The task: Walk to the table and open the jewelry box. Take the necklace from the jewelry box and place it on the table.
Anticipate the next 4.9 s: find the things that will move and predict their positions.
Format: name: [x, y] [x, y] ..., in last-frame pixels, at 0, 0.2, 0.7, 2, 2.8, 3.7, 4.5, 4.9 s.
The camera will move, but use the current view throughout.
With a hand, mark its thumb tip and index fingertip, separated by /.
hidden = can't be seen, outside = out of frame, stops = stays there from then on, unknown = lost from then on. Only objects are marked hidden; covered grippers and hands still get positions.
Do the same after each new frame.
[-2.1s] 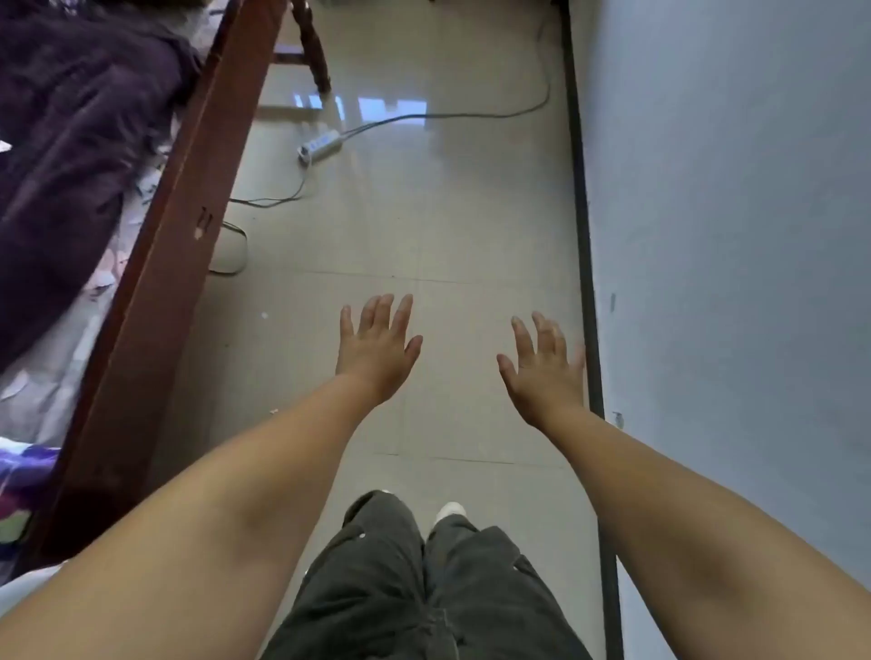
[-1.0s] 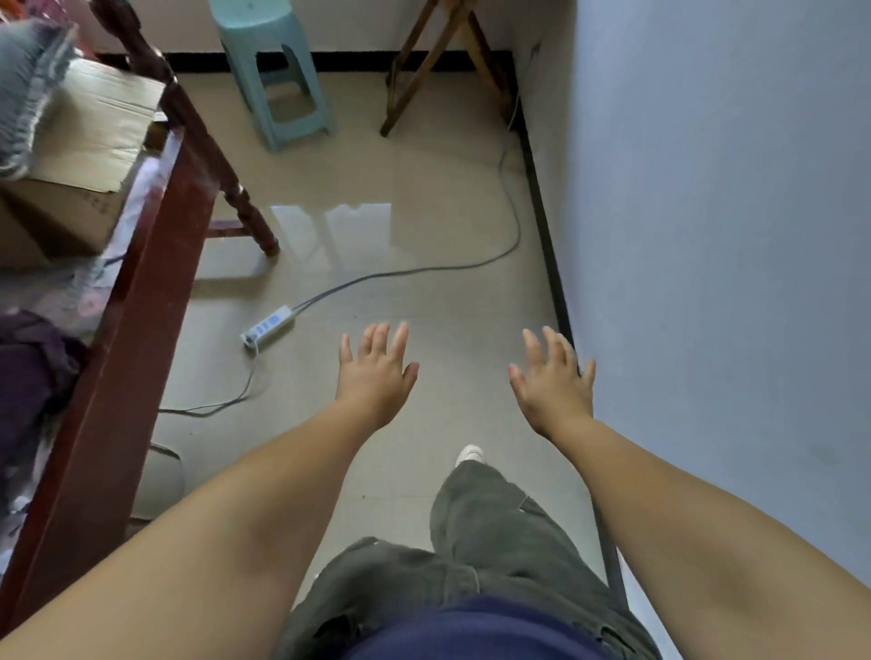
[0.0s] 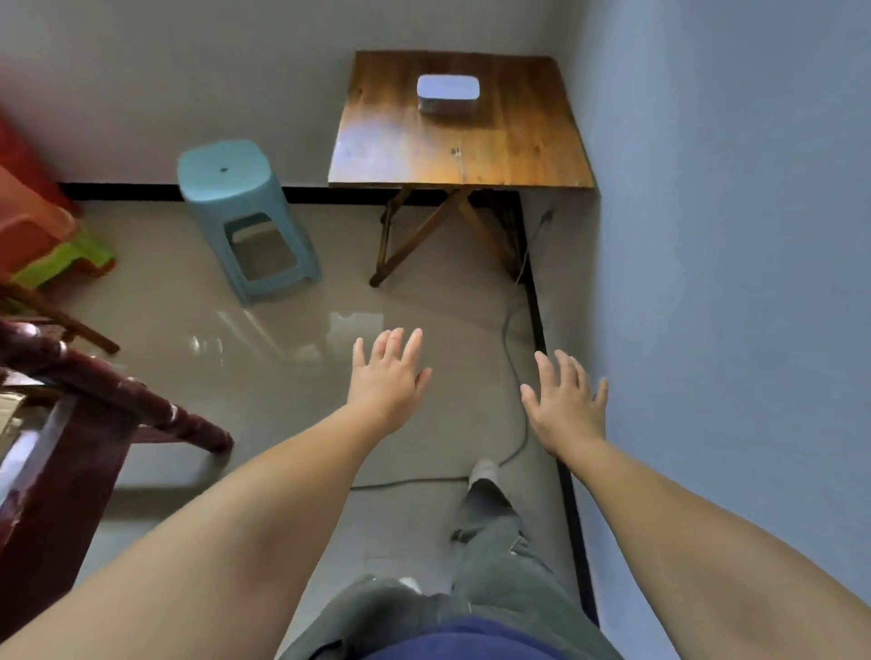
silver necklace with pale heart pendant: hidden hidden hidden hidden [432, 93] hidden [432, 50] [411, 93]
left hand: [425, 364]/[415, 325] [424, 289]/[411, 260] [411, 184]/[400, 168] [422, 86]/[423, 89] [418, 99]/[420, 91] [419, 106]/[418, 108] [418, 83]/[424, 83] [397, 135]/[407, 134]
right hand: [528, 384]/[543, 351] [526, 299]/[537, 274] [484, 184]/[491, 170] [448, 92]/[450, 88] [474, 69]/[474, 65] [434, 99]/[429, 100] [456, 16]/[452, 14] [426, 62]/[424, 58]

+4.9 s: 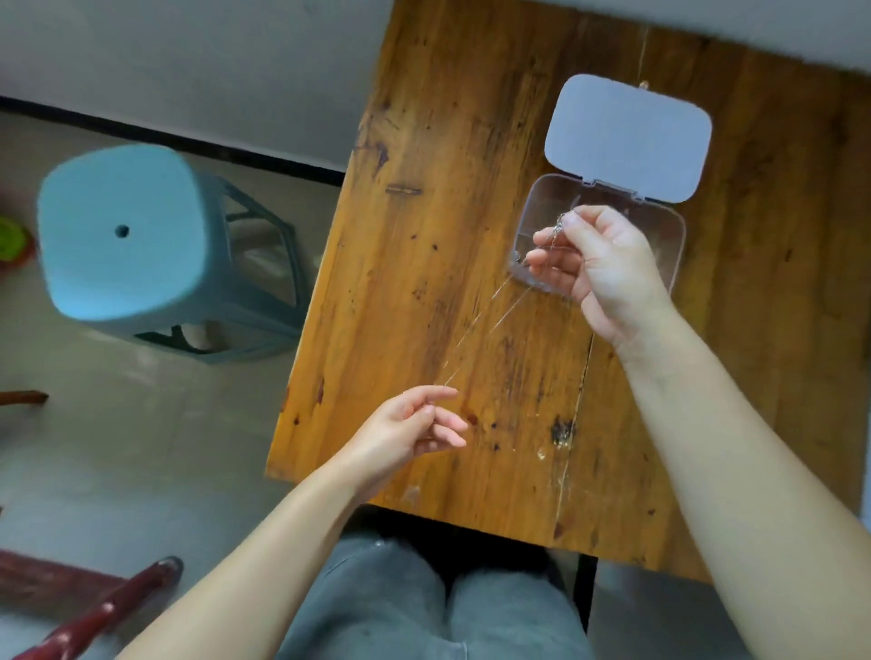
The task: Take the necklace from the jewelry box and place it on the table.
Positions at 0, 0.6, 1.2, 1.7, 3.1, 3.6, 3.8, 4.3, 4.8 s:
silver necklace with pale heart pendant: [493, 310] [422, 344] [428, 316] [412, 378] stops
gold necklace with red pendant: [597, 235] [597, 235] [597, 235] [590, 238] [497, 365] [482, 381] [479, 392] stops
left hand: [432, 405]/[457, 397] [378, 435]/[390, 416] [427, 388]/[432, 348] [542, 270]/[542, 262] [509, 298]/[504, 298] [499, 329]/[501, 311] [524, 284]/[532, 264] [544, 273]/[539, 270] [613, 276]/[622, 223]
right hand: [565, 216]/[562, 219] [455, 238]/[450, 239] [509, 230]/[499, 219] [617, 234]/[613, 226] [483, 428]/[477, 404] [460, 443]/[463, 420] [592, 312]/[582, 300] [629, 225]/[641, 224] [657, 228]/[658, 223]

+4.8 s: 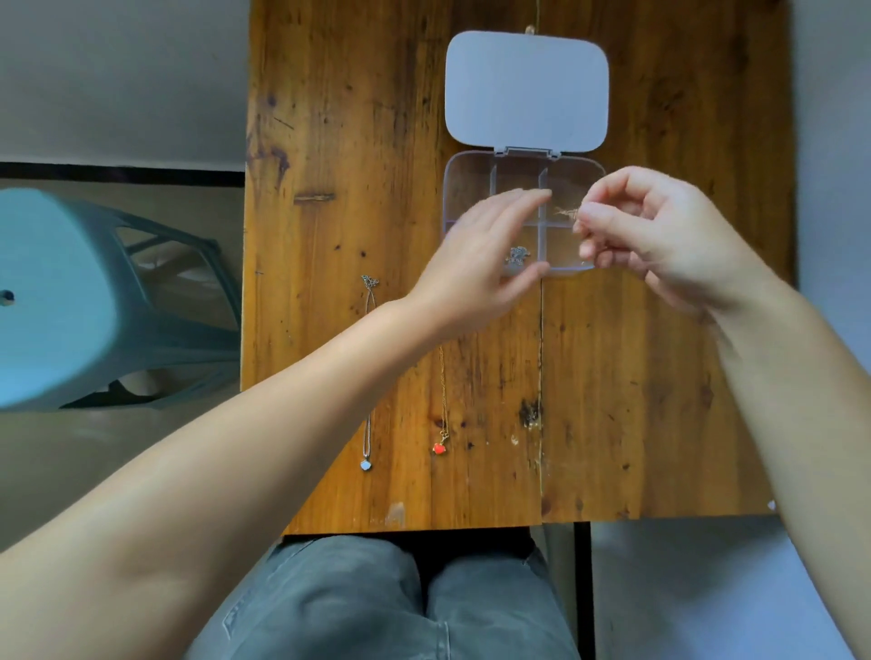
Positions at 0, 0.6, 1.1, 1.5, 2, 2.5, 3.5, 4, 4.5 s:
thin necklace with white flower pendant: [569, 214] [508, 384] [503, 388] [491, 384] [488, 395] stops
silver necklace with round pale pendant: [473, 261] [473, 261] [473, 261] [473, 261] [450, 248] [496, 296] [591, 392] [577, 387] [577, 387]
left hand: [545, 260]/[545, 201] [501, 334]/[486, 332] [521, 328]/[512, 332] [500, 327]/[495, 318] [453, 260]/[446, 215] [451, 263]/[441, 215] [588, 319]/[591, 329] [554, 300]/[557, 291] [472, 265]/[471, 267]
right hand: [579, 207]/[578, 202] [514, 432]/[519, 421] [494, 436]/[500, 432] [485, 429]/[507, 425] [454, 241]/[447, 233] [458, 253]/[457, 244] [571, 450]/[571, 447] [595, 374]/[589, 369] [514, 251]/[508, 253]

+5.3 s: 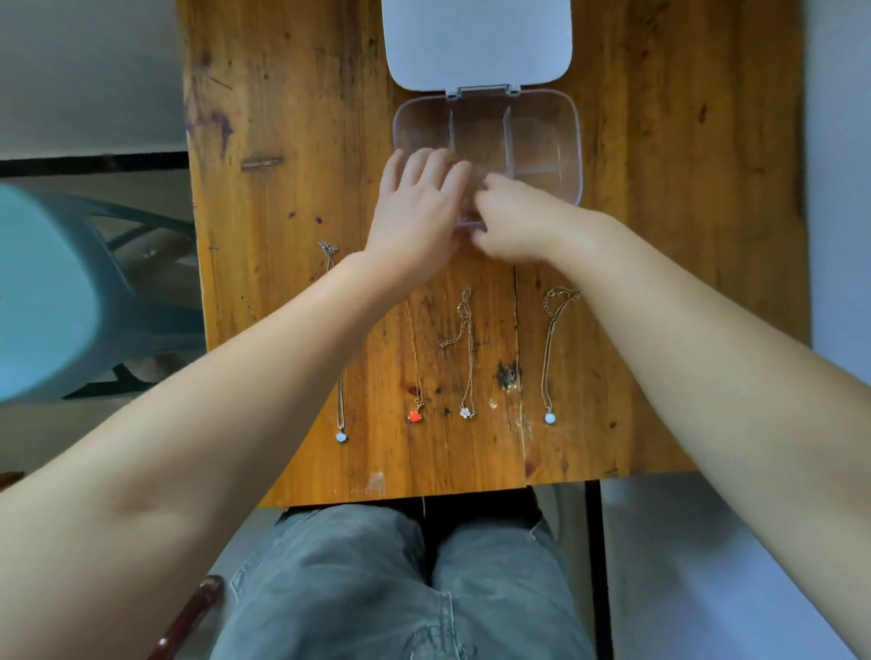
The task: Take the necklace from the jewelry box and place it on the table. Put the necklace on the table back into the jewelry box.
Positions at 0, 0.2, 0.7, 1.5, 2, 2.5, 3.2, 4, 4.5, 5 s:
silver necklace with pale heart pendant: [340, 388] [340, 388] [340, 388] [340, 388] [340, 388] [340, 388] [327, 322] [430, 124] [430, 153] [430, 153]
silver necklace with small sparkly pendant: hidden hidden [560, 194] [638, 342] [643, 327] stops
left hand: [461, 218]/[462, 166] [451, 218]/[441, 175] [534, 230]/[533, 263] [669, 255]/[644, 253] [492, 278]/[497, 252] [351, 422]/[328, 420] [311, 339]/[314, 346] [418, 115]/[412, 123] [389, 205]/[378, 196] [430, 410]/[407, 404]
right hand: [465, 229]/[467, 212] [477, 229]/[470, 215] [587, 167]/[574, 164] [632, 401]/[623, 411] [653, 365]/[627, 362] [352, 338]/[327, 320] [328, 313]/[310, 316] [451, 103]/[435, 109] [503, 127]/[474, 127] [398, 296]/[397, 284]

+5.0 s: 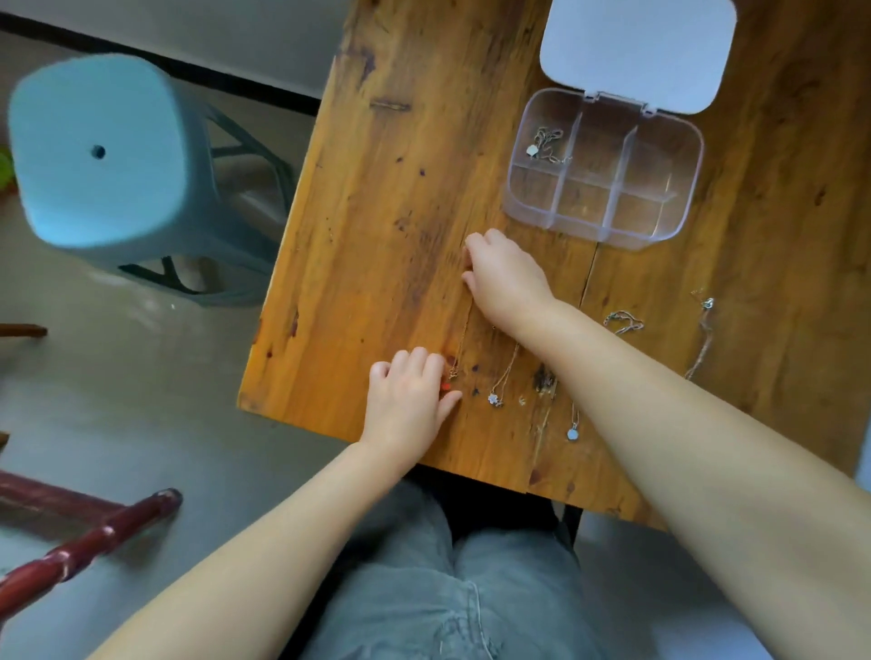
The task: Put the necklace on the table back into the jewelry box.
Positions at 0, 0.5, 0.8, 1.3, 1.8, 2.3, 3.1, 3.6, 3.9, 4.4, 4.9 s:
gold necklace with red pendant: [464, 333] [534, 208] [628, 126] [612, 147] [599, 165] stops
silver necklace with round pale pendant: [599, 361] [599, 361] [599, 361] [599, 361] [578, 383] [591, 342] [531, 205] stops
silver necklace with small sparkly pendant: [702, 347] [702, 347] [702, 347] [702, 347] [702, 347] [702, 347] [702, 347] [702, 347] [801, 428] outside [676, 158]
left hand: [459, 385]/[439, 373] [503, 235]/[503, 249] [611, 99]/[602, 115] [621, 152]/[615, 153] [605, 335]/[637, 330] [613, 295]/[613, 299] [535, 166]/[531, 166] [703, 309]/[728, 284] [702, 311]/[697, 311] [731, 295]/[735, 307] [590, 114]/[599, 118]
right hand: [469, 266]/[471, 256] [575, 178]/[573, 176] [650, 102]/[653, 97] [657, 157]/[642, 152] [561, 425]/[577, 414] [610, 369]/[611, 369] [573, 196]/[564, 195] [656, 459]/[671, 453] [649, 452]/[650, 453] [622, 355]/[651, 326] [702, 212]/[695, 196]

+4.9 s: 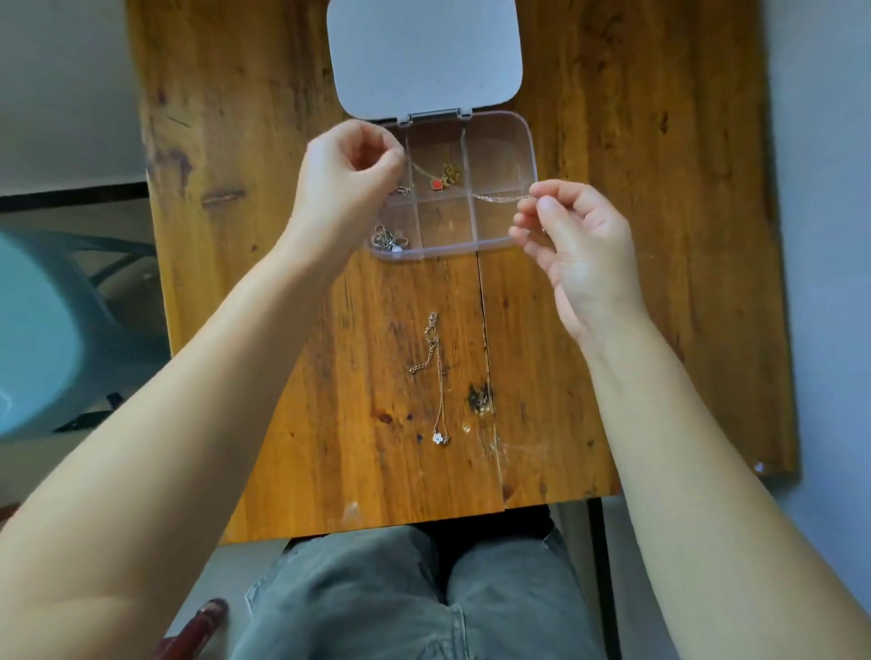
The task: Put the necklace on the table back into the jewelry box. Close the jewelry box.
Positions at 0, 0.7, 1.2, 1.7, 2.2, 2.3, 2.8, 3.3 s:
thin necklace with white flower pendant: [437, 374] [437, 374] [439, 381] [529, 366] [734, 349] [727, 350] [711, 324] hidden
silver necklace with small sparkly pendant: [470, 192] [447, 229] stops
left hand: [394, 155]/[402, 158] [434, 222]/[440, 221] [434, 339]/[429, 331] [536, 316]/[533, 322] [744, 285]/[737, 288] [736, 279]/[730, 284] [637, 216]/[646, 203] [326, 72]/[313, 65]
right hand: [538, 207]/[527, 193] [509, 253]/[485, 245] [437, 434]/[453, 423] [540, 414]/[549, 431] [743, 403]/[737, 400] [743, 397]/[738, 395] [743, 327]/[729, 310] [512, 44]/[512, 25]

